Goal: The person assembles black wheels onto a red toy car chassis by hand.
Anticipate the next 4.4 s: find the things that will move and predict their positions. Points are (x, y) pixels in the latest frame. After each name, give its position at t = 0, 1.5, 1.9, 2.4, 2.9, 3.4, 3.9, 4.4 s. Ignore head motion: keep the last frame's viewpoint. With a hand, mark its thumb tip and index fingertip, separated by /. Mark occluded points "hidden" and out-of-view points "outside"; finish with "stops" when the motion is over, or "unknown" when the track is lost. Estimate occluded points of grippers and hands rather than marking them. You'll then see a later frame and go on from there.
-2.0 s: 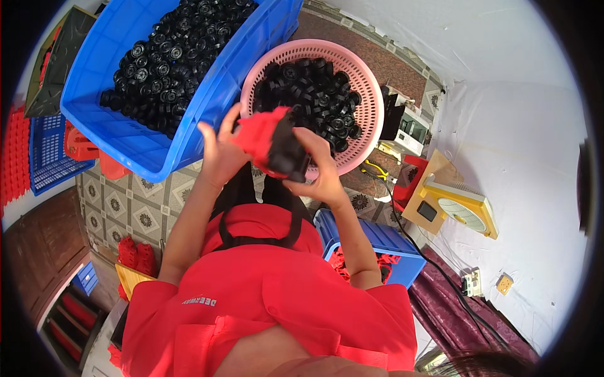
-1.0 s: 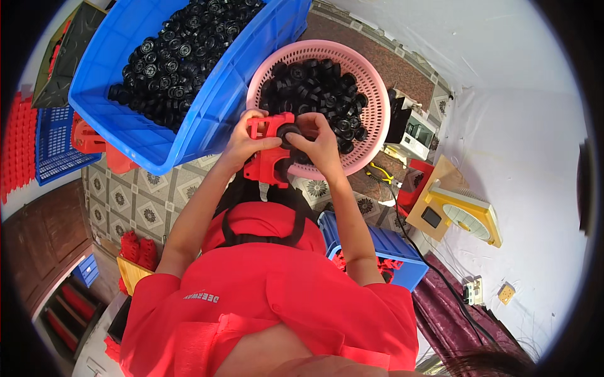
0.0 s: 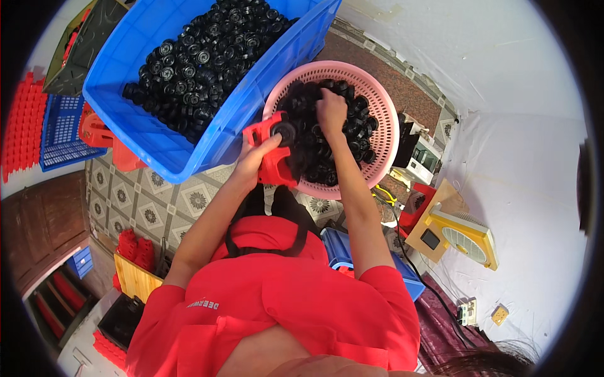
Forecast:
red toy car chassis: (272, 151) (294, 135) hidden hidden hidden hidden hidden hidden
red toy car chassis: hidden hidden hidden hidden hidden (356, 264) (344, 293) (266, 201)
black toy wheel: (284, 134) (321, 132) hidden hidden hidden hidden hidden hidden
left hand: (278, 137)/(271, 122) (301, 189)/(237, 90) unknown
right hand: (324, 99)/(323, 89) (314, 183)/(336, 132) (246, 144)/(256, 117) (268, 217)/(283, 203) (344, 289)/(349, 299) (339, 258)/(361, 256) (351, 310)/(354, 283) (336, 171)/(338, 161)

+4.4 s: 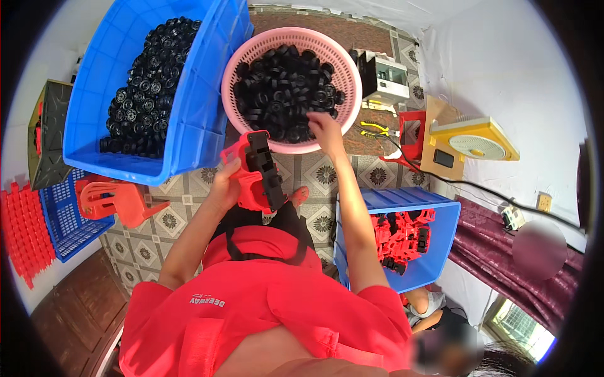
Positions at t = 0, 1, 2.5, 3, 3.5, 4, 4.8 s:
red toy car chassis: (254, 172) (256, 136) (253, 108) (255, 107) (254, 147) (256, 120) (267, 124)
black toy wheel: hidden (263, 114) (262, 89) (261, 88) (250, 168) hidden hidden
black toy wheel: hidden hidden hidden hidden hidden (295, 79) (277, 106)
left hand: (238, 158)/(254, 146) (260, 122)/(240, 114) (256, 92)/(235, 88) (274, 119)/(245, 96) (227, 121)/(261, 112) (257, 105)/(242, 96) (272, 113)/(252, 99)
right hand: (311, 121)/(309, 112) (275, 125)/(266, 108) (278, 114)/(279, 111) (274, 114)/(274, 97) (283, 146)/(255, 106) (302, 75)/(298, 69) (271, 102)/(268, 89)

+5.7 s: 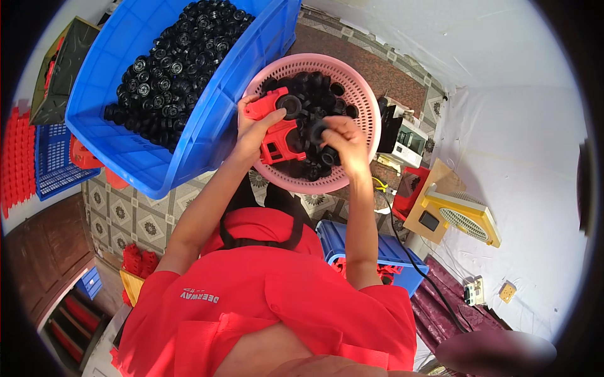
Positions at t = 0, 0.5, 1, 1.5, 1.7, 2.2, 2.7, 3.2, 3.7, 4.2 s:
red toy car chassis: (277, 127) (273, 125) (51, 84) hidden hidden hidden hidden hidden hidden hidden
red toy car chassis: hidden hidden hidden hidden hidden (333, 287) (327, 238) (263, 181) (263, 160) (277, 155)
black toy wheel: (321, 133) (299, 151) hidden hidden hidden hidden hidden hidden hidden hidden
black toy wheel: hidden hidden hidden hidden hidden hidden hidden hidden (287, 155) (298, 149)
left hand: (282, 113)/(259, 96) (285, 148)/(229, 90) (43, 77)/(48, 65) (111, 166)/(150, 120) (278, 258)/(298, 239) (312, 274)/(317, 260) (332, 238)/(320, 204) (259, 164)/(271, 160) (272, 150)/(277, 138) (289, 153)/(285, 132)
right hand: (324, 133)/(325, 120) (301, 153)/(309, 103) (241, 161)/(252, 107) (284, 213)/(290, 202) (355, 255)/(359, 256) (336, 278)/(345, 281) (306, 255)/(321, 253) (337, 139)/(345, 129) (287, 154)/(292, 147) (300, 148)/(304, 138)

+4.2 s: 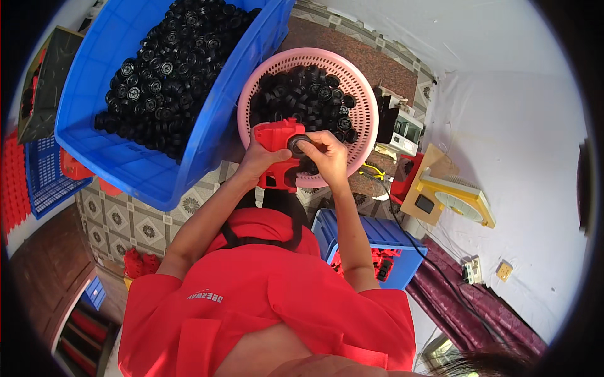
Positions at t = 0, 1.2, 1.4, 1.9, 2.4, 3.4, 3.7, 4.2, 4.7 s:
red toy car chassis: (279, 154) (280, 121) (281, 129) (282, 128) (285, 140) (270, 143) (274, 150) (269, 144) (272, 125)
black toy wheel: (300, 146) (290, 102) (296, 112) (295, 109) hidden hidden hidden hidden hidden
black toy wheel: hidden (302, 132) (299, 145) (305, 141) hidden hidden hidden hidden hidden
black toy wheel: hidden hidden hidden hidden hidden (298, 122) (289, 134) (278, 127) (281, 106)
left hand: (292, 151)/(285, 130) (288, 107)/(284, 97) (289, 113)/(286, 104) (302, 153)/(278, 126) (289, 159)/(280, 120) (274, 126)/(256, 116) (286, 140)/(264, 120) (278, 130)/(258, 120) (278, 108)/(254, 100)
right hand: (302, 144)/(305, 135) (307, 134)/(308, 120) (302, 146)/(301, 131) (304, 141)/(302, 121) (305, 177)/(306, 128) (304, 122)/(302, 109) (294, 135)/(296, 111) (318, 70)/(323, 69) (312, 119)/(311, 110)

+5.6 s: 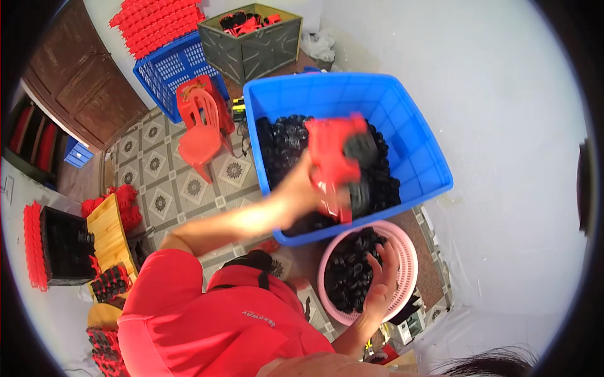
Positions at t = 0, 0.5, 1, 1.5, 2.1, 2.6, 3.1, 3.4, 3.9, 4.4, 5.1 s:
red toy car chassis: hidden hidden hidden outside (297, 353) (321, 284) (332, 275) (336, 277) (334, 276) (355, 263) (363, 266)
black toy wheel: hidden hidden hidden hidden hidden hidden (352, 279) (351, 283) (349, 270) (370, 257) (381, 263)
black toy wheel: hidden hidden hidden hidden hidden hidden hidden hidden hidden (376, 277) (372, 295)
left hand: (349, 201)/(336, 150) (342, 163)/(364, 150) (265, 349)/(273, 348) (265, 361)/(273, 356) (278, 363)/(323, 349) (329, 284)/(335, 268) (342, 278)/(341, 250) (344, 280)/(349, 252) (344, 271)/(341, 262) (367, 259)/(359, 244) (377, 267)/(369, 244)
right hand: (380, 283)/(389, 243) (309, 288)/(322, 281) outside outside (297, 368)/(321, 359) (368, 272)/(378, 274) (352, 283)/(360, 276) (356, 284)/(364, 268) (382, 261)/(388, 247) (387, 280)/(384, 275) (385, 297)/(385, 292)

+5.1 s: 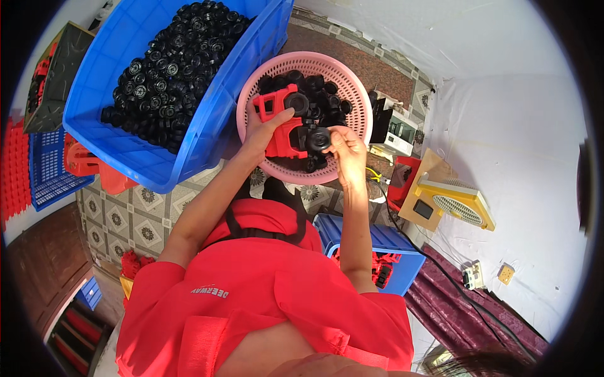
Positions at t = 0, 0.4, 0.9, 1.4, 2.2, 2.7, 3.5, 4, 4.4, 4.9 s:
red toy car chassis: (281, 123) (287, 130) (284, 135) (266, 170) (272, 150) (268, 176) (280, 128) (220, 115) hidden hidden
black toy wheel: (296, 104) (304, 114) (297, 122) hidden hidden hidden hidden hidden hidden hidden
black toy wheel: (319, 140) (304, 149) (301, 156) hidden hidden hidden hidden hidden hidden hidden
black toy wheel: hidden hidden hidden hidden (291, 136) (281, 163) (294, 109) (242, 95) hidden hidden
black toy wheel: hidden hidden hidden hidden hidden hidden (301, 142) (255, 152) hidden hidden
left hand: (292, 113)/(268, 97) (298, 122)/(268, 99) (298, 159)/(267, 116) (248, 161)/(277, 141) (279, 137)/(262, 119) (280, 165)/(264, 144) (288, 110)/(261, 99) (246, 164)/(163, 92) unknown
right hand: (335, 132)/(331, 127) (311, 146)/(316, 130) (301, 158)/(301, 130) (307, 147)/(303, 118) (300, 138)/(300, 125) (291, 158)/(283, 141) (302, 141)/(307, 135) (258, 150)/(274, 80) (215, 166)/(224, 132) (339, 233)/(341, 230)

